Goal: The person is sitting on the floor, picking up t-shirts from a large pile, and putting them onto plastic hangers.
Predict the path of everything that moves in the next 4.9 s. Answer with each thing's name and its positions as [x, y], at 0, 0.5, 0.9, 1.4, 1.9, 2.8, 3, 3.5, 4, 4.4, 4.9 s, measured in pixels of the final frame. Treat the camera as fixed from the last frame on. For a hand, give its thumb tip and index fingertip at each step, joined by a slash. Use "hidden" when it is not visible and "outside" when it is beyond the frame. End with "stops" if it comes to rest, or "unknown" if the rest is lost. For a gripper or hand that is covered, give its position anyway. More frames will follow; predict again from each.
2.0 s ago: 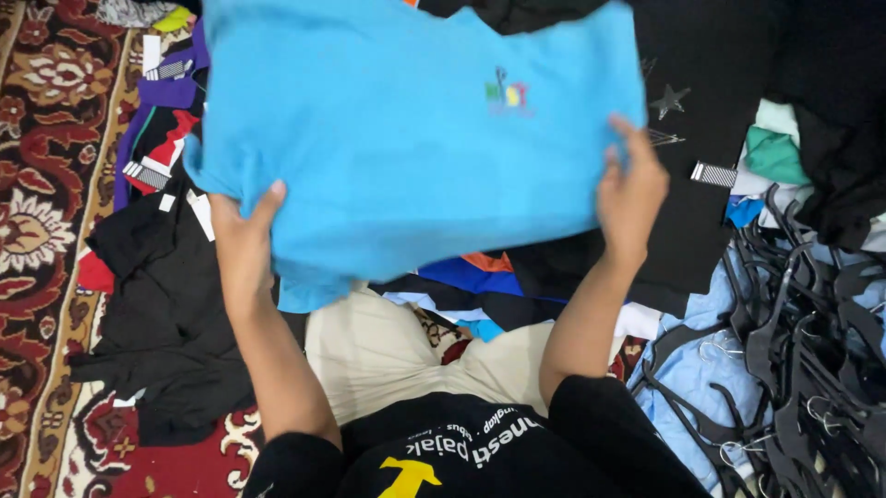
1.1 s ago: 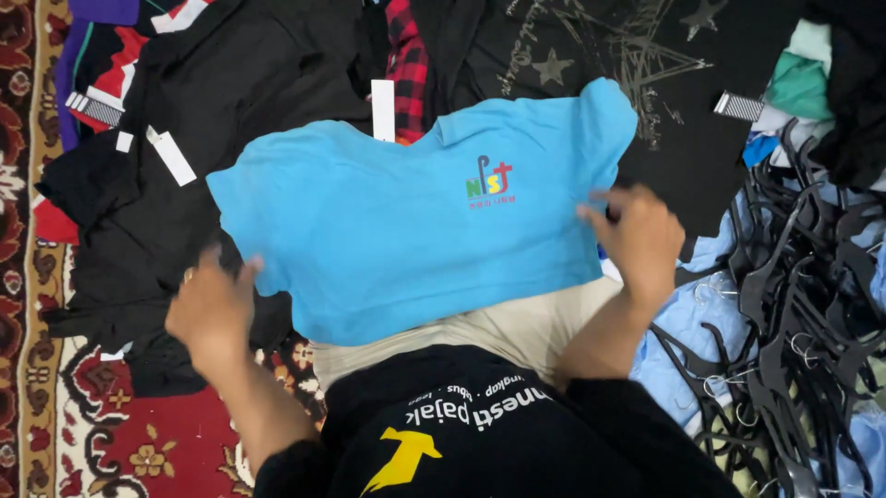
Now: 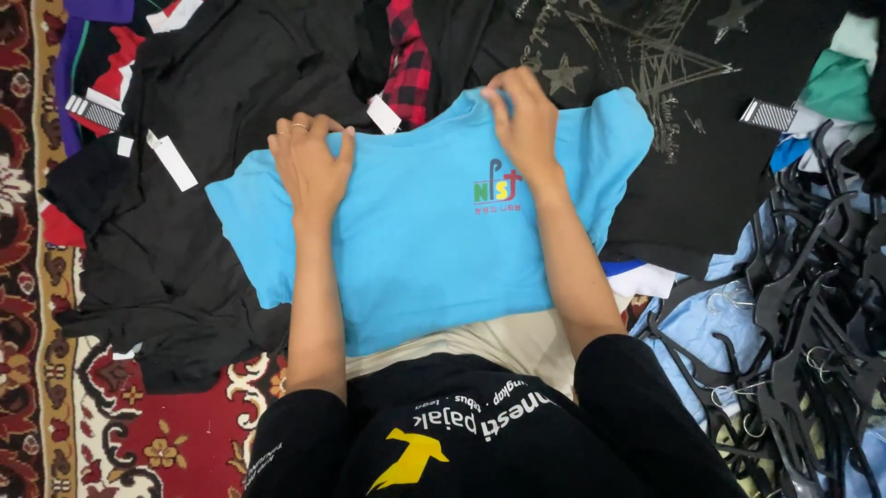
left hand: [349, 129]/[337, 133] [389, 119]/[354, 69] [341, 108]/[386, 107] [398, 163]/[394, 154] [394, 154]/[389, 150] [393, 170]/[388, 162] [395, 170]/[386, 160] [396, 160]/[384, 157] [397, 159]/[386, 154] [395, 158]/[385, 156] [397, 140]/[385, 155]
right hand: [487, 93]/[493, 89] [479, 105]/[481, 101] [479, 107]/[481, 103] [449, 125]/[457, 95] [408, 154]/[400, 143] [408, 167]/[408, 158] [411, 159]/[414, 162] [427, 137]/[433, 145] [407, 156]/[402, 146] [417, 137]/[420, 142] [420, 138]/[420, 130]

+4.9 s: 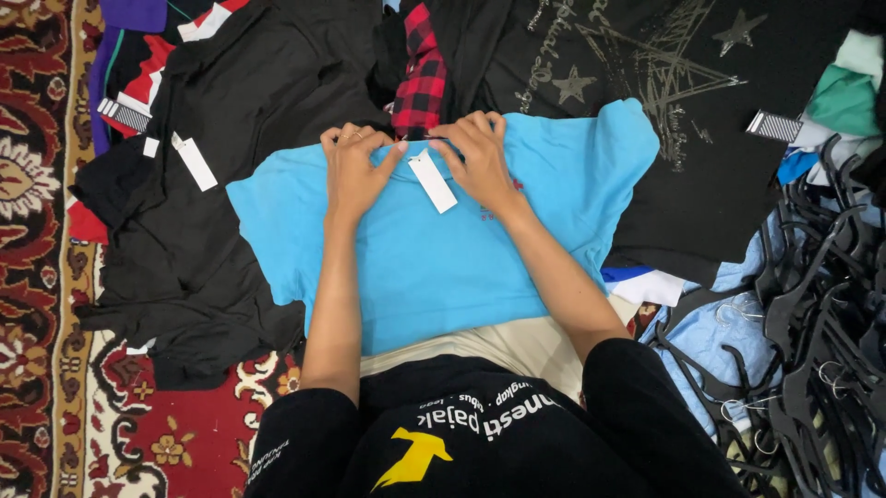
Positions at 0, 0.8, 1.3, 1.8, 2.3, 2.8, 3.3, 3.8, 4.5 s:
light blue t-shirt with colorful logo: [440, 241] [441, 240] [438, 228] [449, 230] [464, 231] [474, 232] [465, 235] [427, 231] [425, 223]
left hand: [405, 141]/[393, 156] [321, 136]/[329, 141] [277, 142]/[269, 142] [307, 134]/[302, 127] [489, 128]/[466, 132] [491, 116]/[474, 111] [342, 137]/[344, 136] [243, 225]/[241, 225] [248, 235]/[239, 227]
right hand: [427, 139]/[428, 132] [523, 110]/[526, 100] [552, 93]/[561, 93] [623, 104]/[637, 89] [671, 143]/[671, 154] [690, 202]/[747, 183] [581, 156]/[589, 133] [353, 133]/[338, 119] [337, 132]/[324, 107]

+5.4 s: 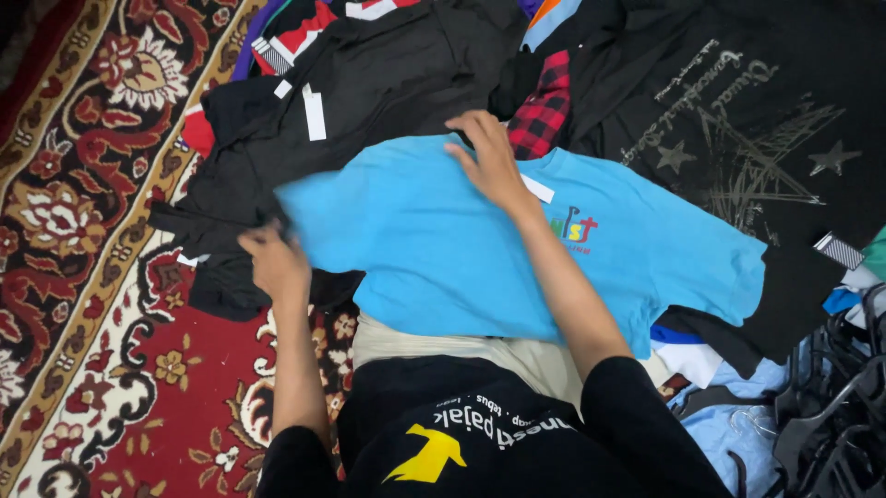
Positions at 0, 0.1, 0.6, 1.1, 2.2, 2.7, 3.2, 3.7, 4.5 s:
light blue t-shirt with colorful logo: [498, 246] [506, 247] [523, 249] [529, 253] [531, 245] [537, 244] [548, 228] stops
black plastic hanger with metal hook: [824, 439] [824, 439] [824, 439] [824, 439] [824, 439] [824, 439] [824, 439] [824, 439] [769, 428]
left hand: [295, 240]/[279, 228] [309, 241]/[294, 231] [469, 118]/[449, 114] [479, 115]/[470, 119] [485, 117]/[484, 124] [492, 130]/[488, 135] [572, 168]/[573, 167] [721, 336]/[742, 333] [705, 403]/[720, 412]
right hand: [444, 145]/[446, 126] [475, 143]/[475, 127] [594, 171]/[607, 166] [603, 174]/[619, 169] [617, 211]/[621, 192] [704, 254]/[717, 250] [714, 268]/[721, 263] [734, 356]/[754, 344] [697, 412]/[717, 416]

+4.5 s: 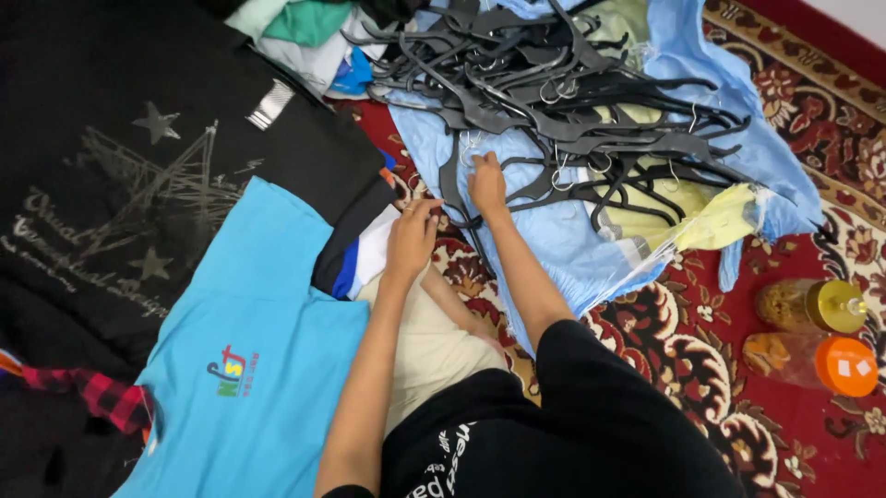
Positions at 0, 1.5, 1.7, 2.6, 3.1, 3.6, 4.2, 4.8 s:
light blue t-shirt with colorful logo: [228, 401] [228, 401] [228, 401] [228, 401] [228, 401] [228, 401] outside [249, 495]
black plastic hanger with metal hook: [480, 113] [473, 111] [438, 114] [389, 131] [277, 180] [147, 323] [34, 418] [52, 422]
black plastic hanger: [451, 180] [451, 180] [451, 180] [445, 207] [441, 224] [448, 260] stops
left hand: [434, 217]/[443, 202] [408, 200]/[388, 161] [420, 198]/[398, 161] [408, 219]/[404, 200] [333, 249]/[322, 227] [248, 356]/[221, 343] outside outside
right hand: [470, 177]/[473, 159] [441, 139]/[437, 143] [392, 155]/[388, 158] [370, 183]/[367, 179] [385, 194]/[378, 191] [207, 345]/[183, 324] [93, 428]/[35, 420] [58, 417]/[23, 423]

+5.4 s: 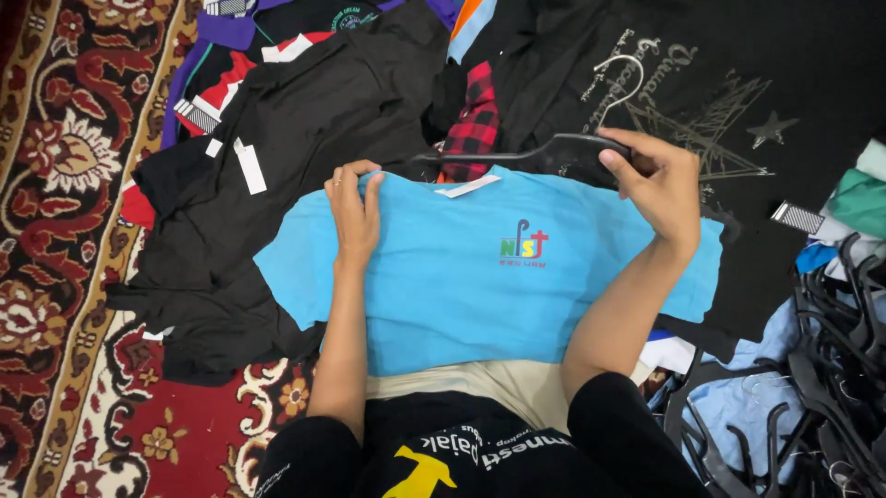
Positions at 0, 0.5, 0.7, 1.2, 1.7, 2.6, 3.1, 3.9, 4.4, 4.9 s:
black plastic hanger with metal hook: [588, 149] [562, 159] [522, 150] [427, 181] [413, 172] [355, 177] [346, 177] [335, 179] [339, 181] [342, 184]
left hand: [381, 171]/[377, 175] [382, 184]/[380, 185] [377, 181]/[375, 183] [398, 165]/[391, 171] [412, 178]/[400, 172] [363, 175]/[363, 180] [352, 174]/[354, 181] [341, 177]/[342, 184] [344, 183]/[344, 191] [344, 189]/[339, 190]
right hand: [604, 155]/[605, 132] [576, 161]/[577, 140] [534, 149]/[533, 132] [428, 185]/[424, 174] [441, 178]/[441, 166] [478, 222]/[479, 210] [522, 201]/[522, 191] [507, 218]/[509, 211] [523, 238]/[531, 239] [522, 193]/[535, 194]

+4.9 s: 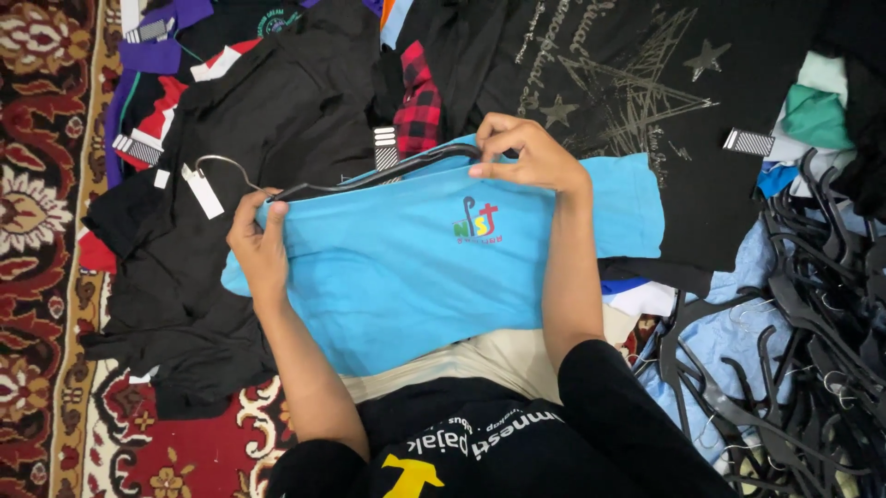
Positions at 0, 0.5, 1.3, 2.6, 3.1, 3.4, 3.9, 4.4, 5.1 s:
light blue t-shirt with colorful logo: [426, 263] [425, 266] [418, 260] [449, 255] [521, 164] [604, 150] [675, 111] [656, 93] [643, 84]
black plastic hanger with metal hook: [281, 196] [320, 182] [396, 138] [439, 131] [700, 38] outside outside [847, 156] hidden
left hand: [285, 200]/[282, 202] [331, 189]/[323, 180] [334, 180]/[303, 141] [383, 153]/[365, 146] [409, 155]/[356, 82] [403, 198]/[390, 186] outside [563, 110]/[568, 45] [530, 125]/[525, 75]
right hand: [469, 174]/[483, 173] [440, 154]/[449, 153] [446, 142]/[447, 138] [514, 176]/[515, 153] [700, 140]/[709, 129] [806, 176]/[814, 168] [843, 218]/[871, 222] [785, 209]/[797, 205] [622, 126]/[685, 94]

